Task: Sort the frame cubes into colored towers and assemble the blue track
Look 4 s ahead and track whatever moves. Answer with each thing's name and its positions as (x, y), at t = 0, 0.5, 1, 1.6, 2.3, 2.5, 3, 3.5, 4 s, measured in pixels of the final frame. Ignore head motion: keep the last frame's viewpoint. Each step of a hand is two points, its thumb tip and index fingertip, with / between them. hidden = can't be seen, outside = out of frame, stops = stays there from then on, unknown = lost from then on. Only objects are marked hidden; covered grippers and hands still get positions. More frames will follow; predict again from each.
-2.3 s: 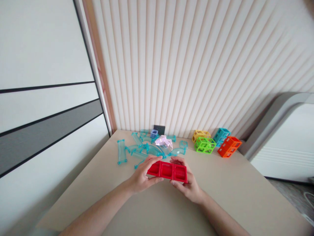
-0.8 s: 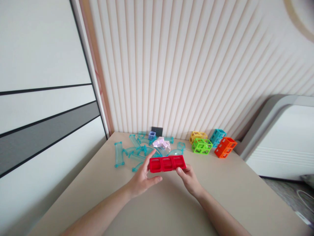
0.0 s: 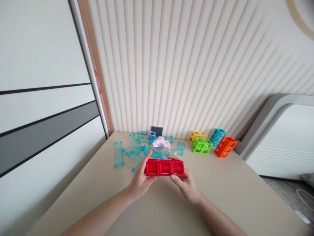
red frame cube tower: (164, 168) (176, 157) (225, 157) (241, 164) stops
left hand: (159, 174)/(150, 149) (159, 175)/(154, 152) (161, 178)/(165, 179) (161, 178)/(165, 178) (158, 175)/(166, 169) (156, 174)/(165, 168) (149, 164)/(155, 160) (149, 165)/(154, 163) (150, 166)/(154, 166)
right hand: (172, 175)/(166, 170) (185, 157)/(187, 149) (229, 153)/(234, 147) (245, 163)/(251, 157) (233, 163)/(246, 161) (239, 165)/(259, 159) (172, 157)/(170, 151) (177, 161)/(175, 153) (177, 162)/(173, 157)

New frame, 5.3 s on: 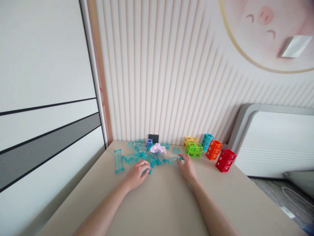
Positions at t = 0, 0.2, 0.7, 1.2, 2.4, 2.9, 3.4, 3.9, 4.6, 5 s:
curved clear blue track piece: (172, 159) (173, 159) (176, 156) (178, 155) (172, 159) (175, 159) stops
left hand: (148, 170)/(151, 171) (148, 170)/(151, 171) (148, 170)/(152, 168) (136, 157)/(138, 157) (122, 156)/(123, 154) (142, 164)/(145, 160) (139, 162)/(140, 157) (139, 161)/(140, 156) (138, 158)/(140, 155) (132, 153)/(133, 148)
right hand: (179, 159)/(177, 155) (178, 157)/(177, 155) (182, 154)/(180, 154) (180, 155)/(182, 156) (172, 161)/(172, 156) (162, 167)/(160, 162) stops

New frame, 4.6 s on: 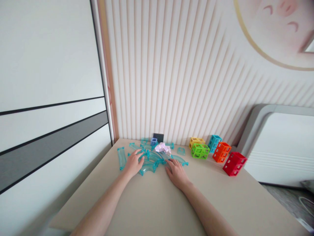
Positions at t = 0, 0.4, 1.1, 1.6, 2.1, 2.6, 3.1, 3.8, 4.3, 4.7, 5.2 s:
straight clear blue track piece: (122, 158) (122, 158) (122, 158) (122, 158) (122, 158) (122, 158) (122, 158) (119, 156) (116, 155) (117, 150) (156, 148)
wavy clear blue track piece: (137, 147) (136, 144) (132, 143) (132, 144) (126, 141) (121, 154) (122, 156) (122, 155) (120, 154) (118, 149) (156, 151)
left hand: (143, 156)/(144, 153) (137, 150)/(138, 146) (131, 147)/(130, 145) (130, 146)/(129, 145) (124, 145)/(124, 144) (126, 162)/(125, 164) (123, 163)/(122, 165) (126, 160)/(121, 152) (118, 160)/(118, 153) (119, 154)/(118, 146) (152, 157)/(153, 149)

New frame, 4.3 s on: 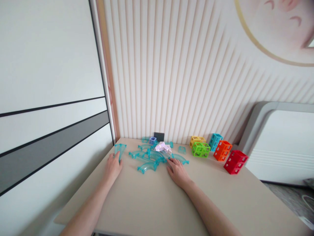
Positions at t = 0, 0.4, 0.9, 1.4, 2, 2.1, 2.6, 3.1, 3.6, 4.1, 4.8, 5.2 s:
straight clear blue track piece: (117, 153) (118, 149) (155, 147) (163, 163) (159, 161) (155, 156) (121, 150) (126, 151) stops
wavy clear blue track piece: (121, 153) (119, 148) (156, 150) (164, 165) (160, 165) (162, 166) (158, 171) (166, 181) (188, 159) (161, 170) stops
left hand: (119, 159)/(119, 152) (120, 153)/(119, 145) (153, 156)/(153, 147) (158, 169)/(160, 161) (154, 164)/(155, 160) (149, 159)/(150, 155) (120, 152)/(120, 148) (126, 151)/(127, 148) (151, 164)/(154, 157) (159, 175)/(161, 166) (156, 173)/(158, 165) (156, 172)/(159, 164)
right hand: (169, 167)/(166, 159) (169, 167)/(166, 159) (172, 166)/(168, 159) (178, 158)/(173, 150) (172, 160)/(170, 154) (171, 161)/(169, 154) (168, 164)/(166, 160) (171, 163)/(170, 166) (194, 153)/(188, 154) (171, 162)/(170, 161) (163, 160)/(162, 153) (165, 156)/(162, 153)

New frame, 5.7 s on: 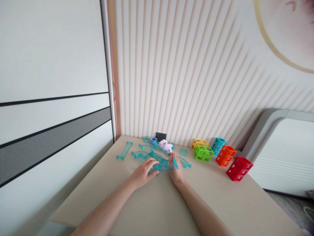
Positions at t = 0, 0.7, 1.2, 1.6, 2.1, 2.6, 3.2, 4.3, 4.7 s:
wavy clear blue track piece: (164, 167) (158, 163) (161, 169) (160, 171) (158, 171) (156, 173) (159, 177) (157, 161) (157, 160)
long clear blue track piece: (161, 151) (172, 148) (162, 159) (162, 159) (163, 157) (164, 158) (165, 158) (162, 152) (162, 152)
left hand: (158, 171)/(160, 164) (155, 164)/(150, 156) (156, 165)/(154, 157) (154, 162)/(154, 155) (152, 160)/(153, 157) (152, 159)/(153, 156) (152, 159)/(155, 158) (144, 152)/(146, 151) (143, 152)/(145, 152)
right hand: (170, 156)/(167, 156) (182, 157)/(178, 154) (175, 167)/(170, 164) (176, 166)/(170, 164) (176, 165)/(171, 164) (179, 164)/(174, 160) (181, 162)/(178, 157) (169, 169)/(173, 152) (172, 166)/(175, 150)

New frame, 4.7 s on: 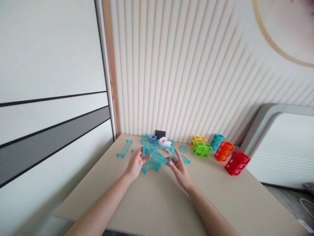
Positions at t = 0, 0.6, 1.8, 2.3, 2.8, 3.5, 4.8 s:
wavy clear blue track piece: (156, 156) (156, 156) (156, 157) (157, 158) (159, 158) (162, 158) (164, 161)
long clear blue track piece: (160, 148) (160, 148) (160, 151) (160, 151) (151, 145) (153, 146) (160, 153)
left hand: (142, 149)/(145, 149) (144, 149)/(144, 147) (144, 150)/(144, 150) (145, 151)/(145, 150) (147, 153)/(145, 152) (150, 155)/(150, 149) (157, 162)/(155, 164)
right hand: (171, 161)/(173, 147) (171, 161)/(174, 146) (171, 161)/(170, 155) (172, 159)/(173, 149) (175, 158)/(174, 148) (168, 164)/(169, 161) (163, 169)/(159, 161)

